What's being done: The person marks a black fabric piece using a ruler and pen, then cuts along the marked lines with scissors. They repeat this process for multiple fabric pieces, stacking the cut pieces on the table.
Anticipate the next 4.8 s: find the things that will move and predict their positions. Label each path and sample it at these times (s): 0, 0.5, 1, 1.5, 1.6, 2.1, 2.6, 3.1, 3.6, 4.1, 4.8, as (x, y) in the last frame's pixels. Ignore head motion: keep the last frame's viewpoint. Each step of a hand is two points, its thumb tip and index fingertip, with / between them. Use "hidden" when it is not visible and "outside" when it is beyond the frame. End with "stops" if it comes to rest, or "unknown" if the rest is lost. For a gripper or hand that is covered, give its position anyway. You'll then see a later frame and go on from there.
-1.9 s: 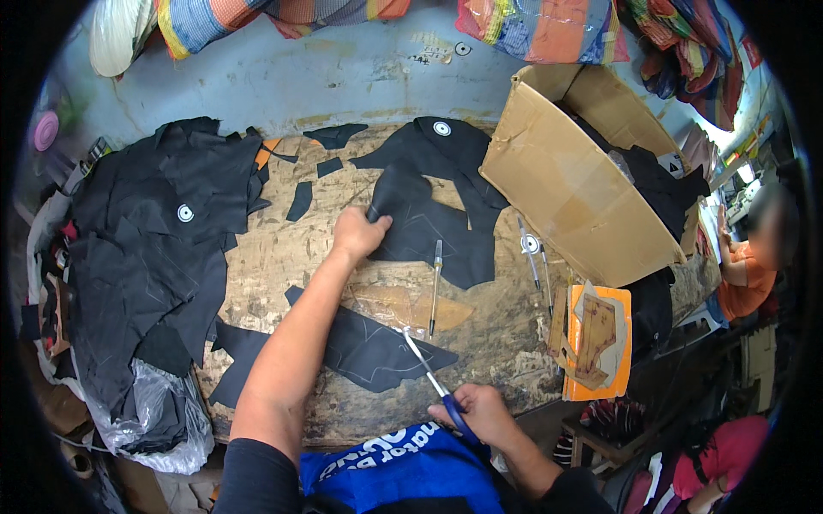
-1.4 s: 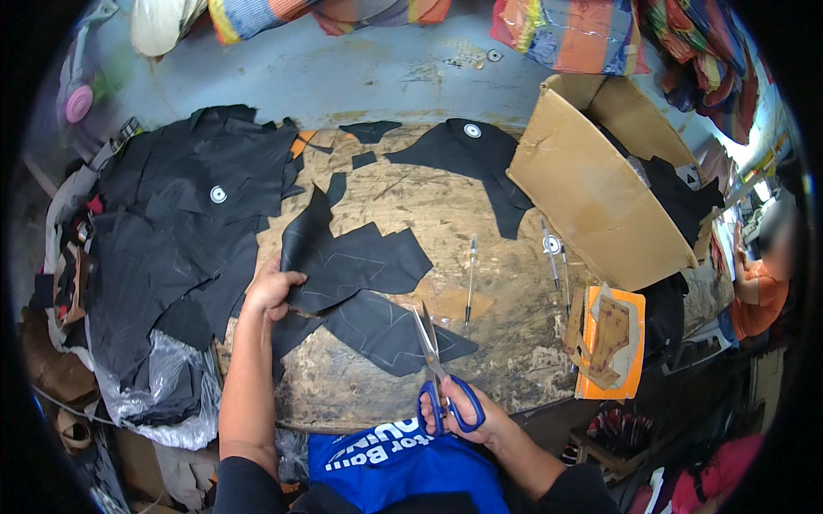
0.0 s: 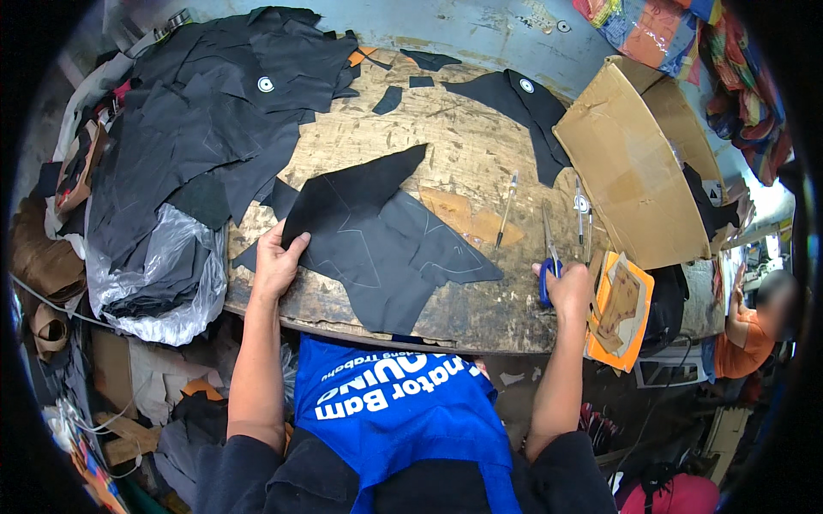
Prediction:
blue-handled scissors: (550, 261) (560, 244) (554, 240) (554, 240) (554, 240) (554, 240) (554, 240) (556, 243) (554, 247) (408, 302) (394, 290)
clear marking pen: (507, 209) (507, 209) (508, 202) (529, 244) (556, 261) (589, 271) (569, 241) (495, 220) stops
jagged marked black fabric piece: (360, 238) (346, 230) (307, 237) (287, 238) (287, 238) (218, 230) (297, 228) (310, 220) (325, 199) (322, 144) (312, 172)
left hand: (306, 238)/(308, 218) (285, 229)/(282, 213) (256, 242)/(249, 228) (241, 250)/(235, 234) (236, 251)/(231, 237) (169, 259)/(160, 235) (251, 247)/(216, 251) (351, 257)/(315, 230) (354, 224)/(327, 187) (325, 177)/(278, 109) (350, 232)/(290, 126)
right hand: (537, 268)/(563, 285) (553, 258)/(570, 263) (497, 227)/(509, 220) (513, 271)/(524, 274) (542, 284)/(554, 289) (582, 305)/(602, 295) (572, 277)/(585, 263) (560, 258)/(568, 252) (548, 260)/(560, 261) (411, 339)/(395, 319) (369, 323)/(386, 318)

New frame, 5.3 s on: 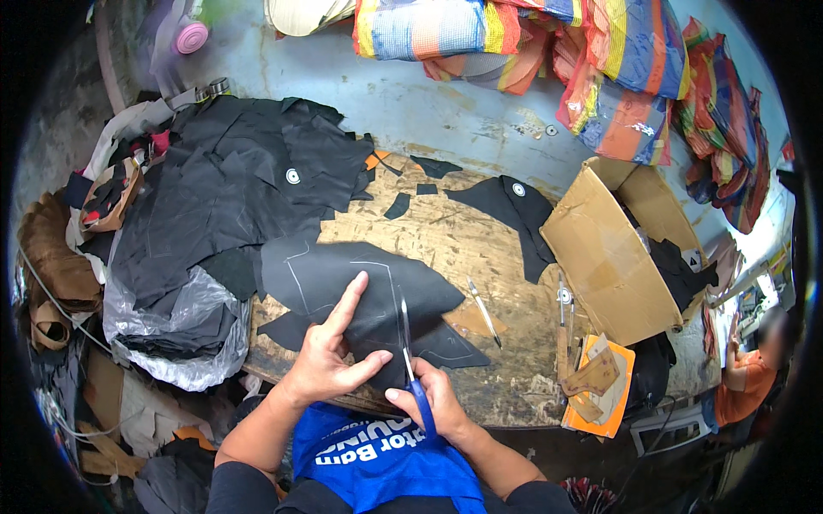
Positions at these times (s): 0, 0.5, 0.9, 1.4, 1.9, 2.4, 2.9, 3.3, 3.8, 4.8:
blue-handled scissors: (410, 370) (418, 368) (411, 389) (401, 392) (406, 376) (400, 330) (529, 336) stops
jagged marked black fabric piece: (360, 296) (360, 302) (334, 323) (334, 347) (350, 364) (350, 342) (389, 358) (417, 344) (408, 336) hidden
left hand: (386, 358)/(362, 273) (386, 389)/(386, 318) (212, 280)/(268, 226) (324, 344)/(331, 322) (350, 348)/(370, 330) (346, 315)/(365, 297) (365, 331)/(377, 257) (397, 305)/(394, 289) (387, 273)/(372, 272) (281, 303)/(271, 291)
right hand: (384, 384)/(399, 390) (388, 382)/(396, 391) (394, 411)/(418, 412) (384, 421)/(403, 413) (382, 399)/(407, 400) (382, 352)/(410, 362) (520, 350)/(537, 355) (442, 358)/(469, 344) (446, 342)/(450, 329) (665, 224)/(683, 234)

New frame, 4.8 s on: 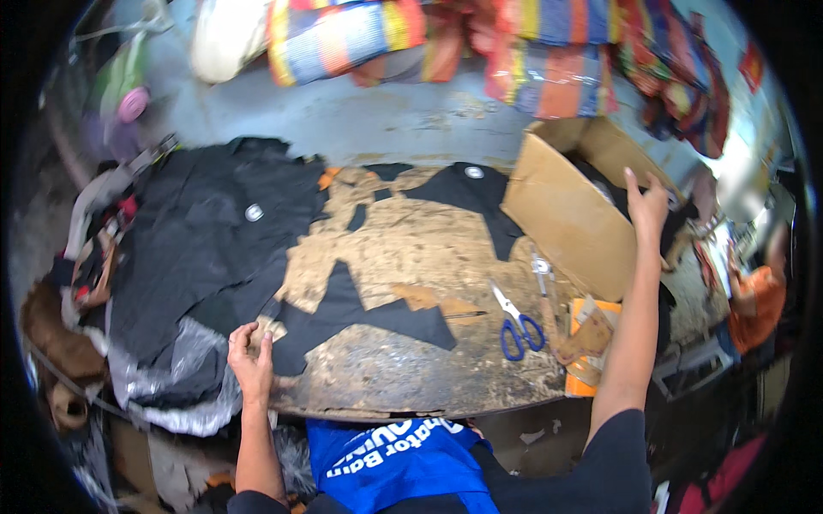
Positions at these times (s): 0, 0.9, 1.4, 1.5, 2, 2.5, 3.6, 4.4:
long black fabric offcut: (379, 315) (403, 276) (425, 254) (421, 254) (417, 271) stops
small curved black fabric scrap: (296, 338) (296, 338) (341, 303) (337, 303) (338, 271) (344, 277) stops
large black fabric sheet: hidden hidden (167, 378) (167, 378) (174, 374) (177, 383) (195, 406) (271, 361)
left hand: (266, 335)/(255, 326) (197, 382)/(175, 372) (195, 348)/(173, 316) (201, 375)/(180, 331) (184, 358)/(177, 353) (223, 366)/(207, 349) (291, 420)/(283, 408) (226, 376)/(239, 357)
right hand: (626, 170)/(648, 176) (354, 291)/(354, 272) (382, 253)/(391, 239) (376, 257)/(390, 237) (349, 278)/(367, 248) (323, 345)/(327, 327) (253, 382)/(247, 375) (410, 325)/(384, 283)

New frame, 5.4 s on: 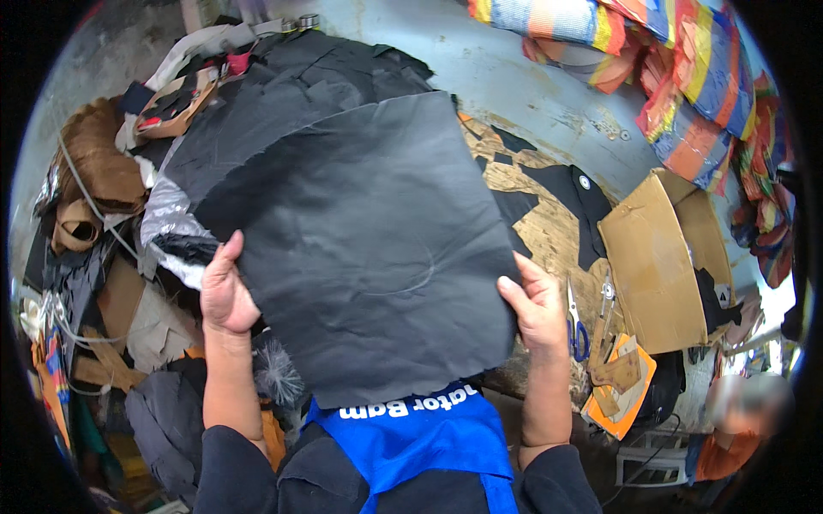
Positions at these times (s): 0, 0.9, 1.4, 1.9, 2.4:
large black fabric sheet: (373, 251) (179, 418) (152, 413) stops
left hand: (227, 233)/(263, 216) (136, 444)/(137, 454) (275, 251)/(262, 223) (277, 237)/(265, 212) (246, 225)/(247, 215)
right hand: (496, 279)/(494, 247) (371, 301)/(368, 293) (370, 310)/(369, 299) stops

